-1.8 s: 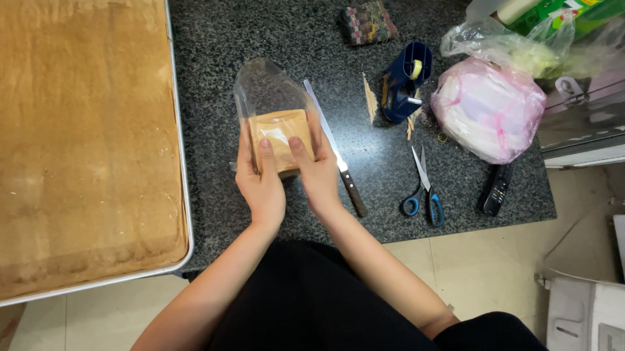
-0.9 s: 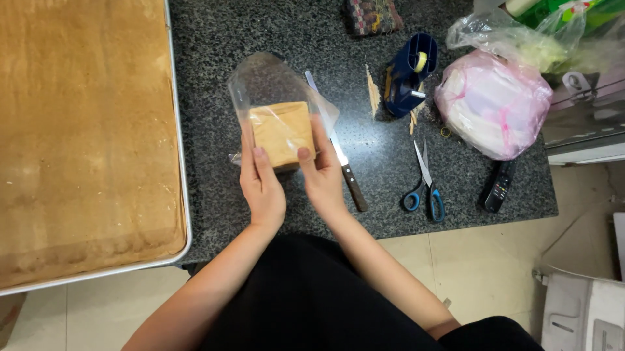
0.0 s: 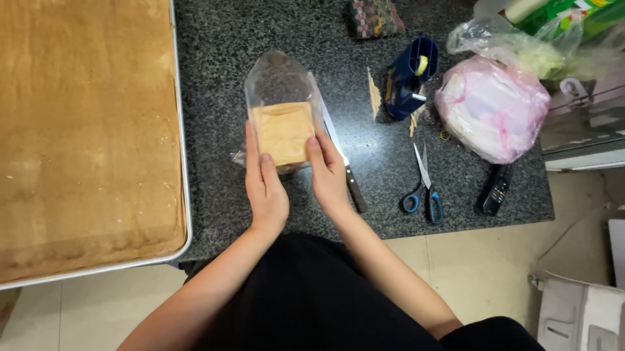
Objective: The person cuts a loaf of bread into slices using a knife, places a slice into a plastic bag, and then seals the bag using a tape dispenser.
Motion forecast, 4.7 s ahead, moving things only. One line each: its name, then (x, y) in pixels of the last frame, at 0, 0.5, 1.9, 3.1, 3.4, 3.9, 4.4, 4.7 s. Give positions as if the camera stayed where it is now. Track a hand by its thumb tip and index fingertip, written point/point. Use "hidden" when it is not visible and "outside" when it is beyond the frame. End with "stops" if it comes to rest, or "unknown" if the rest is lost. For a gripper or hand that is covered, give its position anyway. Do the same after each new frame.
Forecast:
bread in clear plastic bag: (283, 134) (279, 137) (283, 142) (283, 140) (283, 139) (283, 144) (289, 146) (289, 149)
left hand: (266, 156)/(249, 124) (262, 148)/(247, 124) (284, 183)/(264, 137) (268, 143)/(246, 112) (291, 177)/(264, 137) (297, 192)/(285, 146) (294, 191)/(298, 149) (296, 192)/(303, 150)
right hand: (311, 140)/(310, 120) (305, 132)/(306, 113) (274, 180)/(286, 128) (283, 159)/(289, 124) (276, 170)/(269, 134) (304, 133)/(323, 91) (299, 112)/(263, 85) (277, 128)/(255, 117)

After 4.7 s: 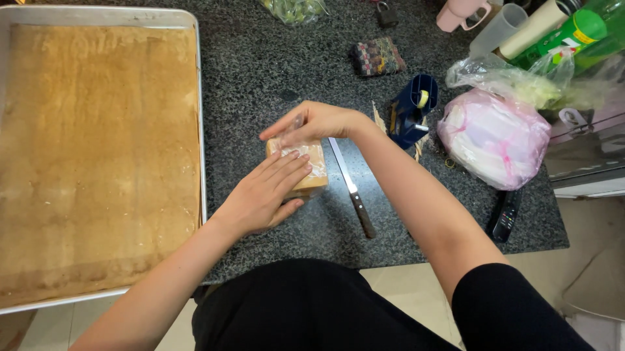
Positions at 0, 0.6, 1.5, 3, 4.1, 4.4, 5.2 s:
left hand: (302, 204)/(308, 164) (297, 199)/(308, 162) (293, 198)/(299, 153) (299, 144)/(293, 134) (291, 146)/(295, 137) (301, 170)/(303, 155) (296, 191)/(304, 163)
right hand: (285, 146)/(266, 136) (299, 138)/(288, 130) (321, 172)/(321, 170) (306, 118)/(302, 118) (304, 160)/(297, 153) (320, 162)/(314, 151) (427, 119)/(424, 119)

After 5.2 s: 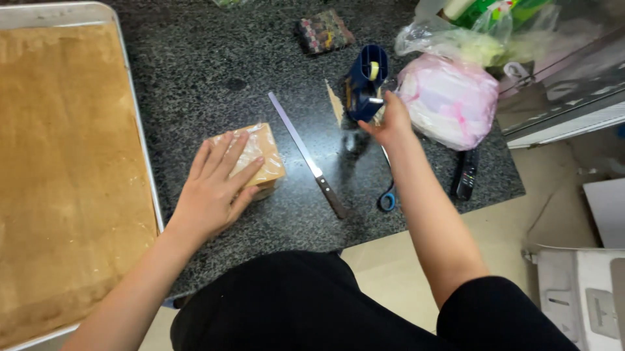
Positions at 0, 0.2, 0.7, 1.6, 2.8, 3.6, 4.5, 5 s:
bread in clear plastic bag: (250, 158) (252, 158) (252, 156) (250, 155) (247, 157) (245, 154) (295, 125) (269, 144)
left hand: (258, 187)/(262, 157) (260, 185)/(265, 156) (259, 186)/(259, 146) (257, 186)/(253, 145) (250, 190)/(238, 148) (253, 186)/(250, 158) (289, 162)/(232, 65) (257, 190)/(237, 143)
right hand: (386, 91)/(383, 92) (385, 83)/(378, 88) (386, 104)/(382, 108) (382, 110)/(374, 113) (271, 180)/(291, 149) (281, 195)/(287, 184) (329, 138)/(284, 129) (307, 139)/(307, 121)

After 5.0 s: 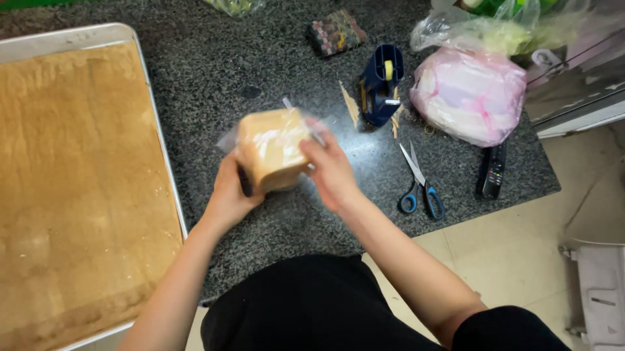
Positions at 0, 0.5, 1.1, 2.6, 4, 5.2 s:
bread in clear plastic bag: (273, 148) (270, 162) (271, 163) (250, 173) (242, 164) (240, 163)
left hand: (264, 194)/(242, 149) (221, 163)/(216, 153) (210, 156)/(214, 162) (275, 208)/(263, 196) (260, 192)/(244, 182) (255, 195)/(242, 187)
right hand: (310, 142)/(310, 124) (323, 145)/(324, 149) (326, 143)/(332, 158) (286, 204)/(273, 188) (264, 183)/(269, 178) (265, 179)/(276, 174)

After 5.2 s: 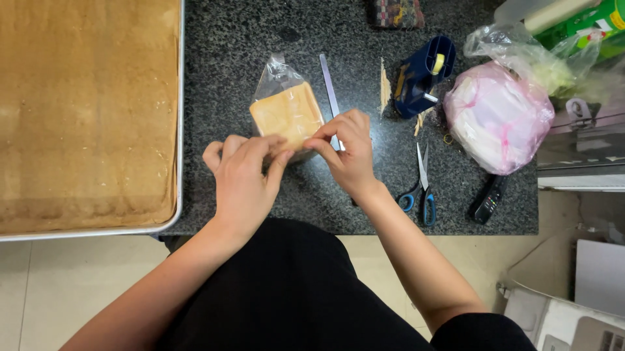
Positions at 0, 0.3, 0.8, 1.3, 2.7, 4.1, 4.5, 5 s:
bread in clear plastic bag: (286, 117) (285, 117) (291, 128) (292, 136) (298, 129) (332, 120) stops
left hand: (291, 155)/(281, 143) (285, 149)/(281, 129) (289, 159)/(298, 134) (292, 171)/(300, 138) (299, 167)/(296, 143) (329, 152)/(330, 129) stops
right hand: (304, 143)/(316, 141) (307, 122)/(318, 112) (299, 88)/(301, 60) (277, 95)/(270, 96) (310, 136)/(308, 111) (442, 74)/(436, 84) (439, 88)/(431, 91) (446, 115)/(436, 114)

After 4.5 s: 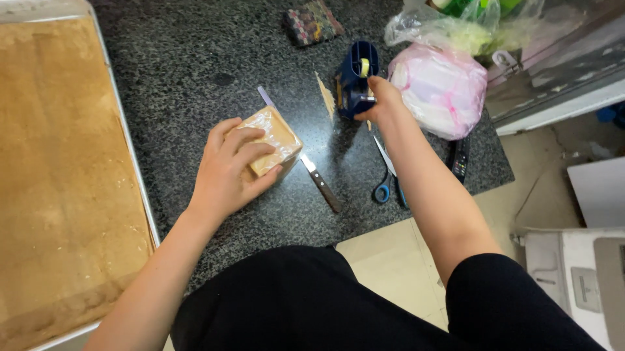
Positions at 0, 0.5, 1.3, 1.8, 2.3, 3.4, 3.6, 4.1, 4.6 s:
bread in clear plastic bag: (267, 141) (268, 141) (269, 141) (267, 143) (265, 147) (260, 151) (260, 149) (258, 151) (247, 159)
left hand: (275, 170)/(268, 151) (276, 169)/(269, 150) (276, 171)/(268, 151) (275, 172)/(267, 154) (272, 175)/(264, 157) (269, 178)/(260, 159) (269, 178)/(260, 159) (260, 175)/(258, 163) (258, 175)/(228, 141)
right hand: (371, 77)/(367, 81) (385, 98)/(378, 99) (375, 99)/(366, 112) (370, 107)/(362, 108) (367, 105)/(359, 107) (365, 114)/(358, 117) (363, 112)/(357, 118) (348, 137)/(346, 136) (275, 167)/(293, 123)

